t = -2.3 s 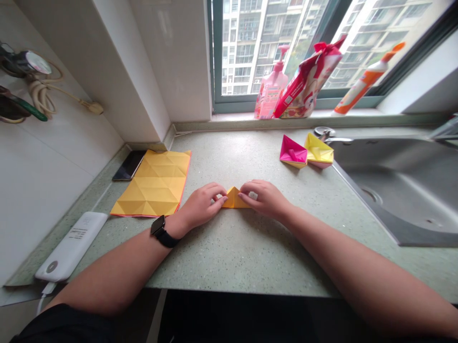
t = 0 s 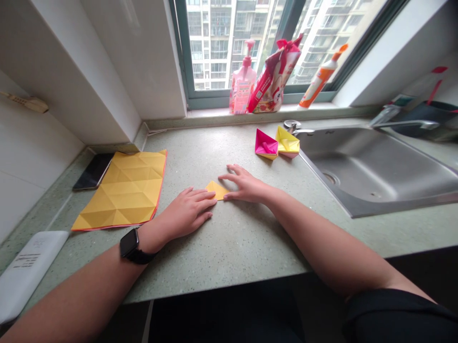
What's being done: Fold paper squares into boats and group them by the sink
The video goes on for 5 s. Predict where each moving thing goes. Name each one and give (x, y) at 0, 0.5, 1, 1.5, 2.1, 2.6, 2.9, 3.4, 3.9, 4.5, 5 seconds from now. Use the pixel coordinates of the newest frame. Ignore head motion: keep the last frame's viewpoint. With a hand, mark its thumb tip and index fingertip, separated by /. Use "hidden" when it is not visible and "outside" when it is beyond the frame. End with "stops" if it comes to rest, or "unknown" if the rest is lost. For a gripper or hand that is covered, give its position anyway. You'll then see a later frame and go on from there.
left hand: (211, 214)/(218, 206) (211, 215)/(219, 205) (210, 215)/(217, 205) (199, 207)/(199, 209) (207, 206)/(208, 204) (204, 202)/(206, 203) (200, 197)/(200, 201) (204, 197)/(204, 192) (199, 191)/(207, 186) (197, 184)/(204, 176) (199, 187)/(205, 178)
right hand: (222, 201)/(217, 180) (229, 197)/(221, 176) (220, 200)/(213, 189) (220, 199)/(212, 189) (221, 199)/(214, 187) (232, 201)/(224, 185) (226, 199)/(224, 194) (219, 197)/(219, 192) (217, 193)/(214, 188) (221, 186)/(219, 181) (225, 185)/(217, 180)

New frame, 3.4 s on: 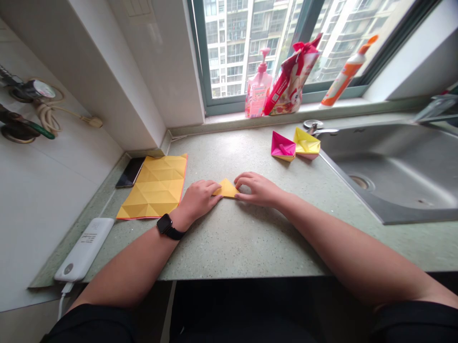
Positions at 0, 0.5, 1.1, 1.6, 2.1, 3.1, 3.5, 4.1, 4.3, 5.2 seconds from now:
left hand: (221, 196)/(221, 192) (216, 190)/(224, 186) (215, 184)/(221, 177) (217, 186)/(222, 178) (217, 185)/(221, 182) (226, 195)/(232, 189) (229, 201)/(231, 184) (231, 205)/(228, 183) (226, 201)/(227, 183) (221, 193)/(224, 187)
right hand: (235, 197)/(235, 193) (233, 193)/(230, 188) (237, 186)/(235, 182) (240, 185)/(233, 181) (237, 182)/(231, 181) (232, 191)/(227, 187) (231, 199)/(226, 185) (231, 203)/(227, 185) (232, 201)/(229, 184) (235, 191)/(227, 183)

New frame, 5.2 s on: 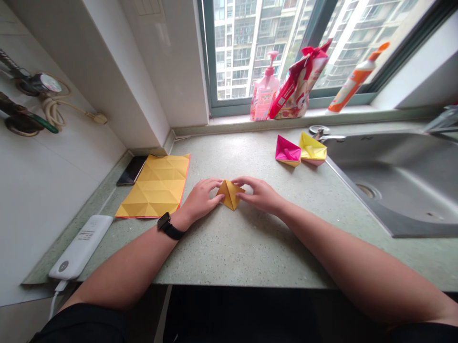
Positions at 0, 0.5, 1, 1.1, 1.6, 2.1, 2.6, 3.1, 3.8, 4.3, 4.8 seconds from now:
golden-yellow origami paper boat: (230, 194) (232, 194) (231, 195) (231, 196) (231, 195) (233, 205) (235, 192) (230, 192) (229, 192) (230, 185) (233, 173)
left hand: (223, 196)/(226, 190) (226, 191)/(226, 192) (229, 199)/(229, 199) (228, 198)/(229, 197) (228, 197)/(226, 198) (229, 203)/(229, 202) (227, 197)/(225, 187) (227, 197)/(226, 197) (228, 198)/(227, 201) (208, 180)/(208, 183) (201, 175)/(200, 173)
right hand: (237, 194)/(230, 186) (236, 191)/(237, 196) (233, 196)/(234, 200) (236, 194)/(236, 198) (234, 196)/(235, 200) (234, 200)/(232, 204) (240, 192)/(238, 195) (233, 195)/(232, 196) (234, 196)/(235, 201) (248, 177)/(247, 179) (261, 163)/(261, 166)

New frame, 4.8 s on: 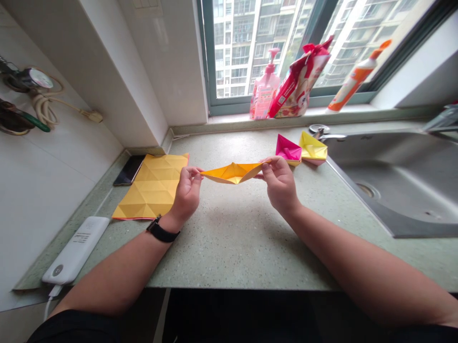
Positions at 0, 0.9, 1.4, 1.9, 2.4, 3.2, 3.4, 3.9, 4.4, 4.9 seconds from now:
golden-yellow origami paper boat: (233, 173) (233, 185) (231, 192) (223, 198) stops
left hand: (200, 175)/(199, 173) (221, 194)/(222, 194) (222, 195)/(222, 184) (222, 189)/(223, 191) (226, 201)/(228, 193) (230, 207)/(228, 182) stops
right hand: (262, 163)/(262, 166) (246, 183)/(245, 181) (235, 191)/(233, 188) (236, 191)/(232, 187) (232, 202)/(229, 195) (233, 206)/(230, 192) (234, 208)/(233, 204) (236, 206)/(234, 209) (236, 195)/(235, 198) (237, 190)/(232, 180)

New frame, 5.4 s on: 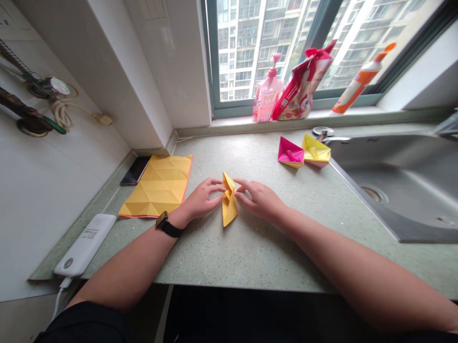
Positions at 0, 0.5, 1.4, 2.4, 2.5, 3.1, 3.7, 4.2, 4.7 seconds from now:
golden-yellow origami paper boat: (229, 199) (228, 197) (227, 196) (229, 198) (230, 198) (236, 191) (274, 152) (344, 114) (307, 133)
left hand: (222, 197)/(228, 195) (225, 199)/(228, 194) (218, 198)/(227, 193) (221, 195)/(222, 191) (224, 196)/(222, 192) (219, 184)/(216, 182) (228, 191)/(231, 184) (272, 168)/(278, 159) (276, 165)/(281, 164)
right hand: (236, 194)/(230, 183) (239, 193)/(231, 179) (241, 199)/(226, 201) (234, 198)/(229, 199) (232, 199)/(230, 200) (236, 187)/(237, 192) (281, 148)/(276, 159) (352, 105)/(345, 119) (309, 129)/(310, 134)

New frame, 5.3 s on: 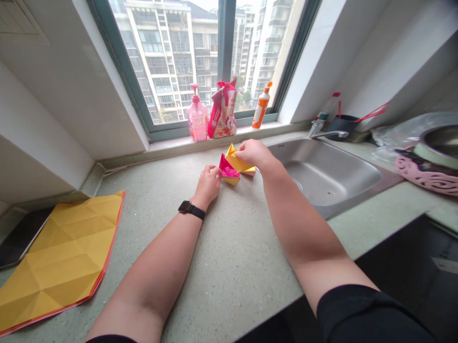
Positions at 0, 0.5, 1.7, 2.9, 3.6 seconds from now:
golden-yellow origami paper boat: (238, 160) (236, 162) (236, 163) (231, 168) (228, 167)
right hand: (238, 157)/(238, 159) (236, 159)/(236, 161) (236, 160)/(236, 160) (233, 174)/(234, 173) (234, 170)/(234, 167)

